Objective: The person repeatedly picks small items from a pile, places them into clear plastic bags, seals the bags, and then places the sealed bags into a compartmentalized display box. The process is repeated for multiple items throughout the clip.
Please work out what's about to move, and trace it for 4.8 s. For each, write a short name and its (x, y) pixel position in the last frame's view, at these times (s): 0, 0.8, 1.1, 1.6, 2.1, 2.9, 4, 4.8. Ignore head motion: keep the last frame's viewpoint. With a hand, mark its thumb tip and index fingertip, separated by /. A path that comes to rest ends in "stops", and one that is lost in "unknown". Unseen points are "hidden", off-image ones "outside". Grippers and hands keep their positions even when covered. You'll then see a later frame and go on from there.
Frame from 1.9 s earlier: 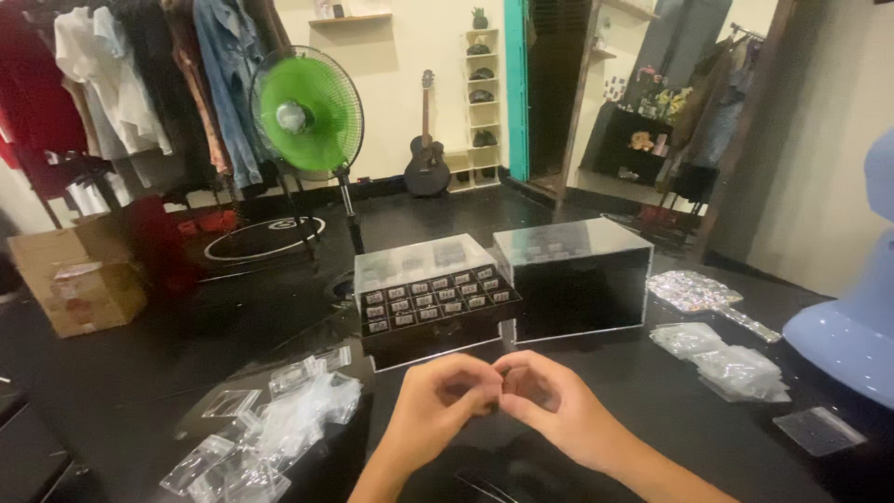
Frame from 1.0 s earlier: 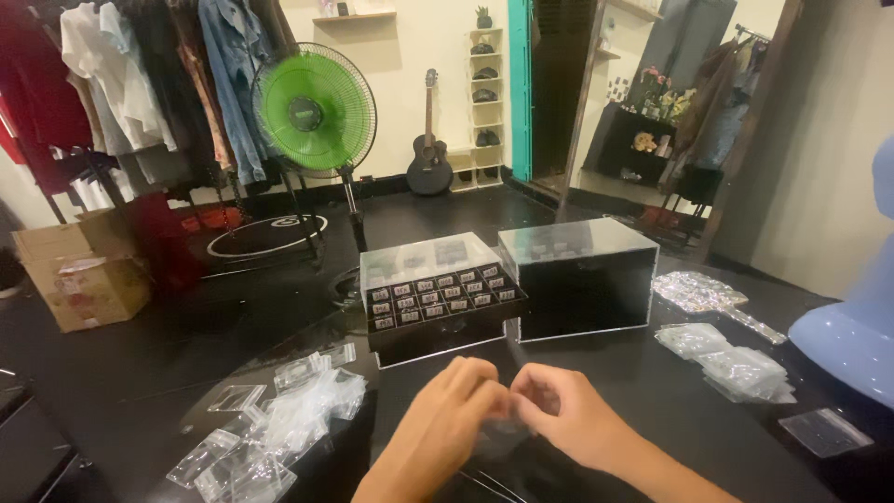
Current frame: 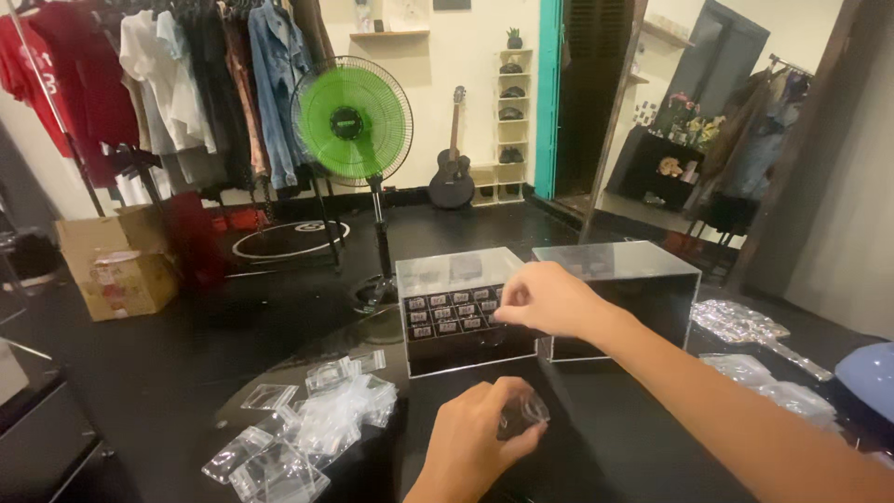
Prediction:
small clear zip bag: (524, 412) (505, 397) (497, 391) (519, 417) (534, 432) (546, 437) (535, 433) (532, 429)
left hand: (537, 428)/(526, 399) (528, 408)/(508, 384) (520, 396)/(496, 376) (542, 429)/(524, 402) (525, 404)/(530, 395) (534, 413)/(532, 422) (530, 411)/(531, 416) (530, 405)/(537, 413)
right hand: (495, 315)/(512, 323) (502, 306)/(512, 312) (506, 305)/(515, 315) (540, 396)/(539, 416) (546, 402)/(531, 395) (541, 414)/(547, 419) (539, 408)/(539, 418) (541, 402)/(546, 417)

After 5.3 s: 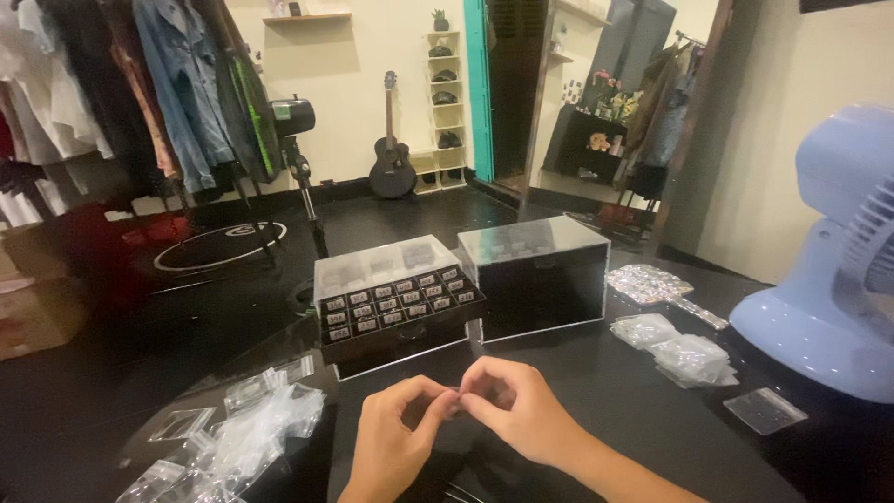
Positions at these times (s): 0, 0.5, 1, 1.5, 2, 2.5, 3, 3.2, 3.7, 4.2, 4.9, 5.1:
small clear zip bag: (458, 416) (459, 424) (543, 335) (671, 347) hidden hidden hidden hidden hidden hidden hidden hidden
small clear zip bag: hidden hidden hidden hidden hidden hidden (399, 393) (464, 408) (457, 438) (453, 432) (456, 406) (451, 415)
left hand: (454, 395)/(457, 408) (455, 400)/(452, 413) (450, 399)/(453, 396) (440, 415)/(444, 419) (269, 434)/(258, 415) (237, 425)/(246, 410) (401, 412)/(403, 387) (485, 418)/(468, 397) (438, 421)/(449, 412) (468, 438)/(461, 423) (471, 437)/(459, 384) (473, 424)/(461, 398)
right hand: (459, 398)/(463, 403) (462, 402)/(468, 407) (549, 311)/(546, 320) (652, 322)/(666, 312) (501, 385)/(517, 394) (489, 404)/(504, 415) (451, 411)/(451, 427) (468, 385)/(472, 397) (460, 418)/(470, 429) (459, 421)/(471, 422) (478, 403)/(480, 404) (467, 408)/(474, 407)

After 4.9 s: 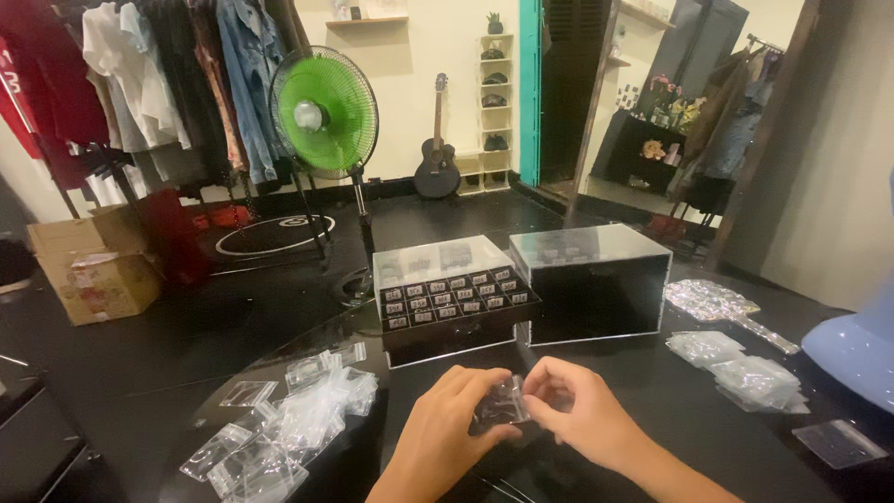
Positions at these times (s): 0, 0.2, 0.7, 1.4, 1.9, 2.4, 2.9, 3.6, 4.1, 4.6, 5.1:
small clear zip bag: (503, 404) (498, 412) (498, 397) (484, 391) (476, 381) (484, 392) (503, 422) (498, 415) stops
left hand: (516, 436)/(508, 382) (521, 422)/(511, 396) (505, 412)/(497, 384) (493, 403)/(484, 378) (487, 392)/(472, 368) (504, 405)/(484, 381) (501, 396)/(493, 408) (486, 393)/(486, 397) (494, 399)/(496, 403) (482, 394)/(491, 407) (487, 393)/(502, 397)
right hand: (525, 403)/(527, 404) (513, 406)/(521, 406) (526, 357)/(525, 362) (470, 293)/(470, 297) (467, 277)/(472, 283) (496, 372)/(493, 383) (512, 400)/(508, 404) (509, 396)/(513, 402) (508, 403)/(509, 411) (517, 400)/(515, 407) (516, 395)/(521, 407)

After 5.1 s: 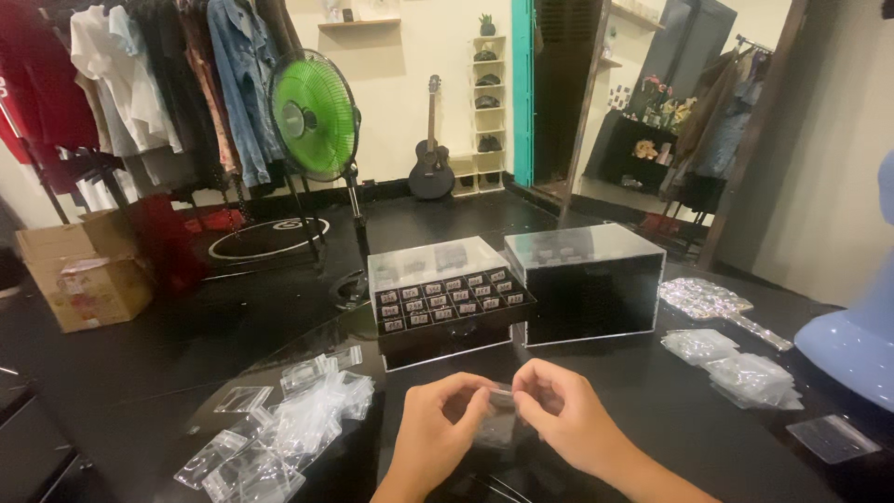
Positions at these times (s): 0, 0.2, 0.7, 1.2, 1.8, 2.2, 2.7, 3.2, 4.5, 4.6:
small clear zip bag: (496, 416) (496, 422) (501, 427) (501, 417) (513, 396) (752, 369) hidden hidden hidden hidden
small clear zip bag: hidden hidden hidden hidden hidden hidden hidden hidden (490, 394) (494, 434)
left hand: (486, 394)/(501, 398) (490, 399)/(499, 410) (498, 403)/(502, 418) (496, 401)/(500, 400) (507, 411)/(509, 389) (494, 411)/(499, 390) (492, 422)/(496, 405) (309, 434)/(285, 418) (507, 389)/(510, 390) (480, 363)/(480, 407)
right hand: (515, 396)/(520, 408) (515, 400)/(514, 409) (512, 406)/(513, 414) (507, 405)/(505, 415) (536, 372)/(529, 372) (727, 324)/(733, 331) (742, 366)/(751, 333) (599, 405)/(610, 404) (523, 405)/(515, 411) (515, 435)/(507, 425)

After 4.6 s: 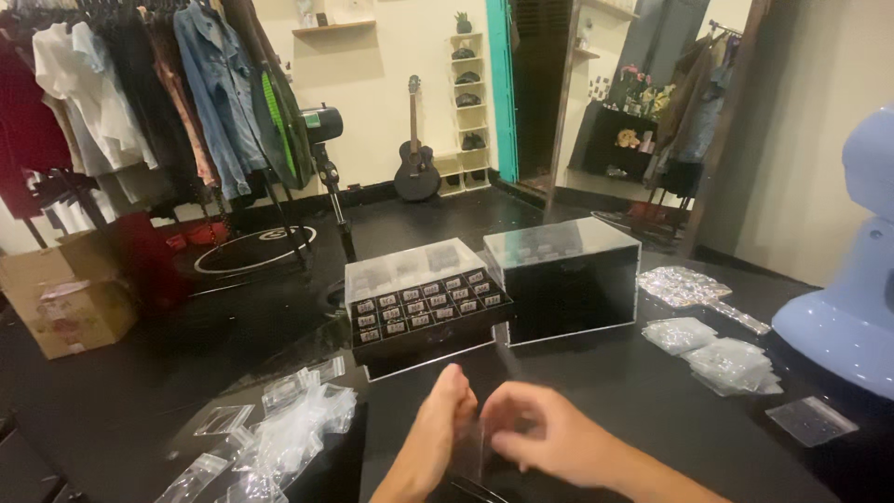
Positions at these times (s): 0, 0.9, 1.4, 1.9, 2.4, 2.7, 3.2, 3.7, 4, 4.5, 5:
small clear zip bag: (472, 440) (488, 408) (484, 429) (489, 432) (489, 417) (487, 415) (478, 417) (475, 415) (475, 416) (469, 408) (468, 409)
left hand: (456, 369)/(458, 414) (473, 397)/(493, 395) (484, 410)/(495, 417) (485, 428)/(494, 429) (507, 439)/(493, 385) (497, 434)/(490, 393) (491, 432)/(480, 408) (489, 427)/(477, 410) (487, 429)/(477, 411) (485, 420)/(469, 407) (485, 420)/(466, 406)
right hand: (493, 440)/(485, 431) (502, 389)/(495, 400) (495, 412)/(500, 423) (497, 428)/(495, 425) (500, 418)/(513, 418) (506, 409)/(510, 416) (437, 293)/(447, 299) (438, 301)/(441, 304) (439, 303)/(436, 305) (434, 295)/(441, 293) (437, 297)/(445, 296)

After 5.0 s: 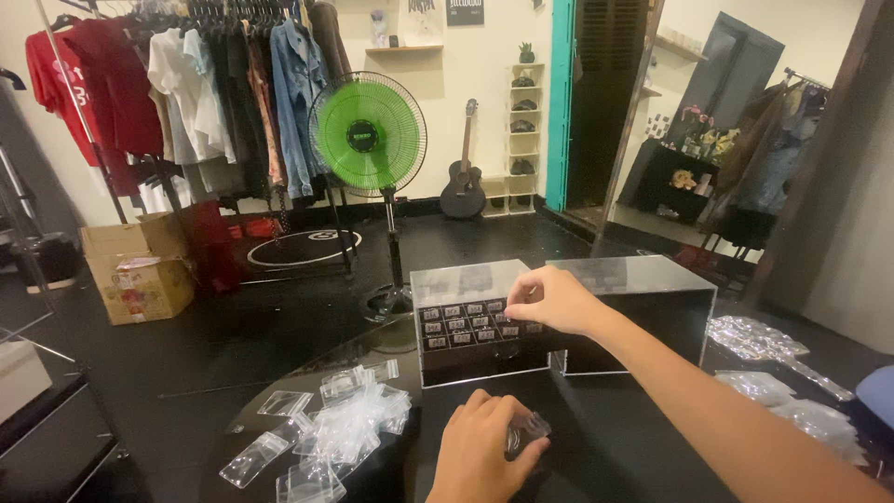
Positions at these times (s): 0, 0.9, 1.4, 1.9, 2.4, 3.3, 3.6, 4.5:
small clear zip bag: (528, 432) (524, 430) (523, 431) (523, 429) (523, 430) (536, 445) (538, 443) (555, 452)
left hand: (545, 445)/(526, 428) (541, 444)/(522, 431) (539, 443)/(518, 430) (540, 443)/(518, 427) (539, 444)/(518, 429) (557, 463)/(535, 439) (564, 463)/(534, 436) (545, 436)/(534, 448)
right hand: (505, 315)/(514, 315) (504, 315)/(493, 316) (510, 305)/(501, 315) (506, 315)/(502, 324) (512, 314)/(509, 315) (561, 433)/(557, 437) (552, 446)/(548, 421) (561, 432)/(565, 441)

